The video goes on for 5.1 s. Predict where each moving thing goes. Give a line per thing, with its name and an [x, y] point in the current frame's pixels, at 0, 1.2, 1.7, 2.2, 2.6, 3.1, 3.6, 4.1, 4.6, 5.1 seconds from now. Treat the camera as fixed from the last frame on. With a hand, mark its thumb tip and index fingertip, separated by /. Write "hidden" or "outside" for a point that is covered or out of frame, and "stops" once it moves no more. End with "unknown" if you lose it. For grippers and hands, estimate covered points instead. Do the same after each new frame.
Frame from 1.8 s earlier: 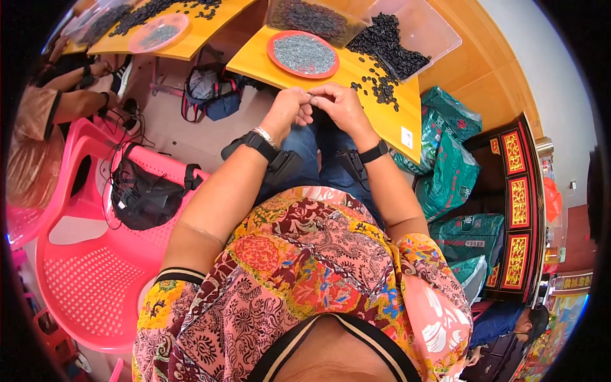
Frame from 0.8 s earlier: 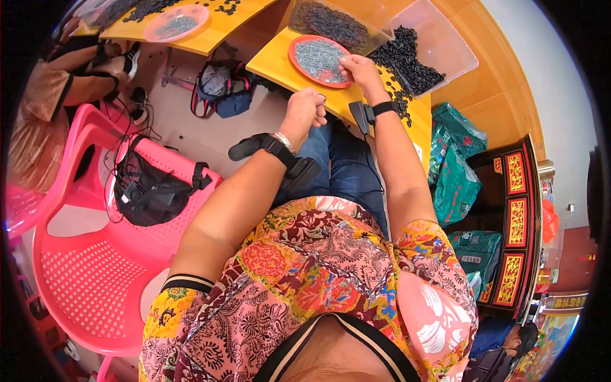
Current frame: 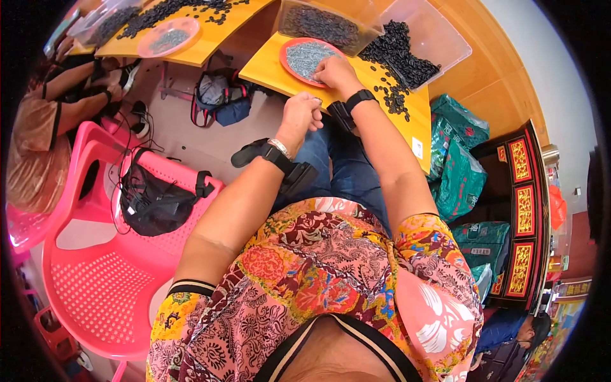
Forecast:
small black plastic shell piece: [318, 99] [333, 99] [347, 112] [347, 115] [341, 115] [343, 114] [343, 119] [317, 99] stops
tiny metal spring: hidden [348, 89] [363, 106] [351, 115] [343, 113] [346, 115] [346, 118] hidden hidden hidden
left hand: [316, 99]/[319, 106] [331, 98]/[333, 104] [344, 114]/[344, 120] [346, 117]/[342, 123] [340, 117]/[339, 124] [339, 115]/[338, 123] [341, 120]/[339, 128] [316, 100]/[318, 106] stops
right hand: [318, 76]/[319, 73] [353, 85]/[350, 86] [367, 108]/[366, 109] [356, 114]/[355, 117] [347, 114]/[347, 117] [352, 115]/[345, 112] [350, 119]/[347, 119] [382, 97]/[381, 97] [368, 112]/[371, 110] [375, 100]/[375, 100]

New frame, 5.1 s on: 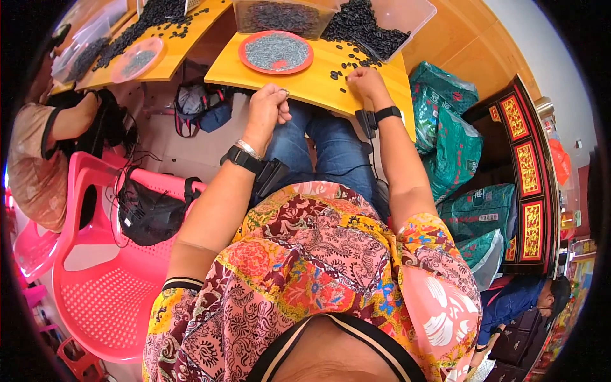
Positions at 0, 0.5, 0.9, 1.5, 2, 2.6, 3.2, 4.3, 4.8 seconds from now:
small black plastic shell piece: [285, 92] [286, 91] [287, 92] [287, 92] [284, 89] [309, 75] [318, 87] [297, 86] [292, 83]
small black oval plastic piece: [334, 74] [334, 74] [330, 73] [332, 68] [333, 62] [455, 130] [444, 142] [380, 101] [362, 105]
left hand: [282, 92]/[285, 98] [284, 92]/[288, 97] [285, 93]/[289, 99] [284, 93]/[289, 99] [282, 90]/[285, 95] [304, 73]/[310, 81] [309, 82]/[316, 92] [289, 82]/[298, 90] [282, 80]/[292, 89]
right hand: [347, 79]/[347, 79] [341, 72]/[340, 69] [333, 73]/[335, 72] [330, 74]/[335, 73] [334, 69]/[334, 63] [350, 88]/[347, 70] [336, 95]/[330, 84] [323, 80]/[318, 76] [315, 86]/[308, 82]

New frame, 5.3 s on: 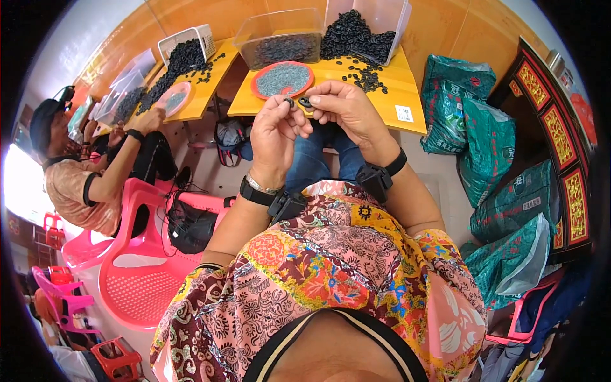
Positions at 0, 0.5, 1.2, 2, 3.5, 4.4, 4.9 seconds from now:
small black plastic shell piece: [289, 102] [289, 102] [292, 105] [292, 111] [298, 109] stops
left hand: [281, 101]/[290, 107] [279, 101]/[289, 106] [285, 105]/[293, 107] [287, 114]/[295, 115] [292, 110]/[294, 118] [300, 112]/[302, 121] [297, 113]/[300, 121]
right hand: [315, 97]/[309, 94] [318, 98]/[309, 94] [311, 106]/[303, 92] [308, 114]/[302, 98] [318, 96]/[312, 94] [313, 99]/[313, 94] [312, 100]/[311, 94]

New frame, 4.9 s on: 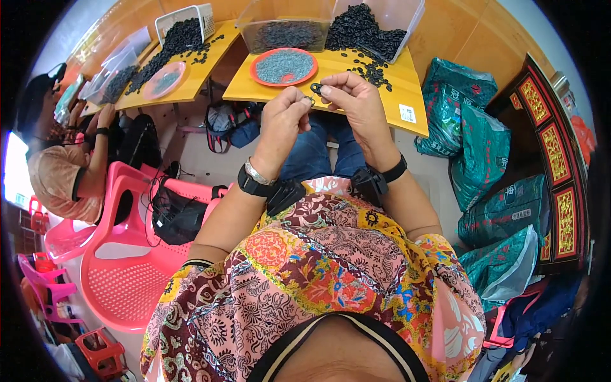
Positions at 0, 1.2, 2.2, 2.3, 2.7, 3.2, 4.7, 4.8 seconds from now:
small black oval plastic piece: [316, 88] [309, 93] [314, 95] [313, 96] [309, 96] [309, 100] hidden hidden
left hand: [306, 102]/[307, 111] [304, 100]/[304, 112] [311, 108]/[305, 95] [311, 110]/[305, 95] [310, 108]/[304, 95] [310, 109]/[305, 97] [308, 119]/[310, 126] [310, 121]/[311, 128]
right hand: [324, 90]/[322, 83] [315, 100]/[312, 88] [320, 109]/[313, 88] [320, 112]/[312, 90] [318, 112]/[308, 91] [317, 112]/[307, 94] [364, 76]/[364, 73] [366, 89]/[366, 86]

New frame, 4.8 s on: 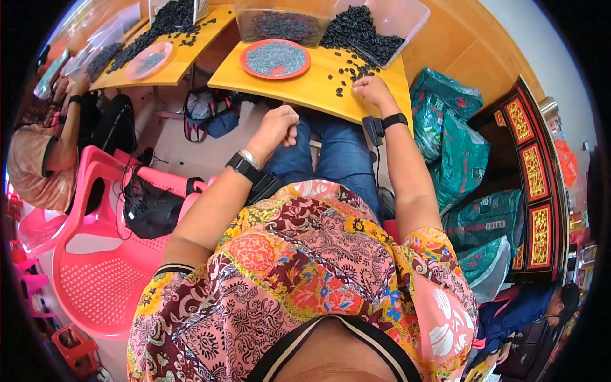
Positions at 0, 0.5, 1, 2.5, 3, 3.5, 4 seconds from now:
small black plastic shell piece: [339, 91] [340, 94] [329, 91] [290, 99] stops
left hand: [296, 117]/[296, 124] [296, 121]/[296, 128] [296, 111]/[298, 119] [284, 97]/[289, 102] [285, 100]/[289, 107] [285, 99]/[289, 106] [286, 95]/[290, 99]
right hand: [353, 90]/[353, 87] [339, 95]/[342, 93] [330, 89]/[328, 91] [298, 62]/[299, 61] [297, 56]/[297, 57] [295, 57]/[296, 57] [304, 51]/[301, 51]

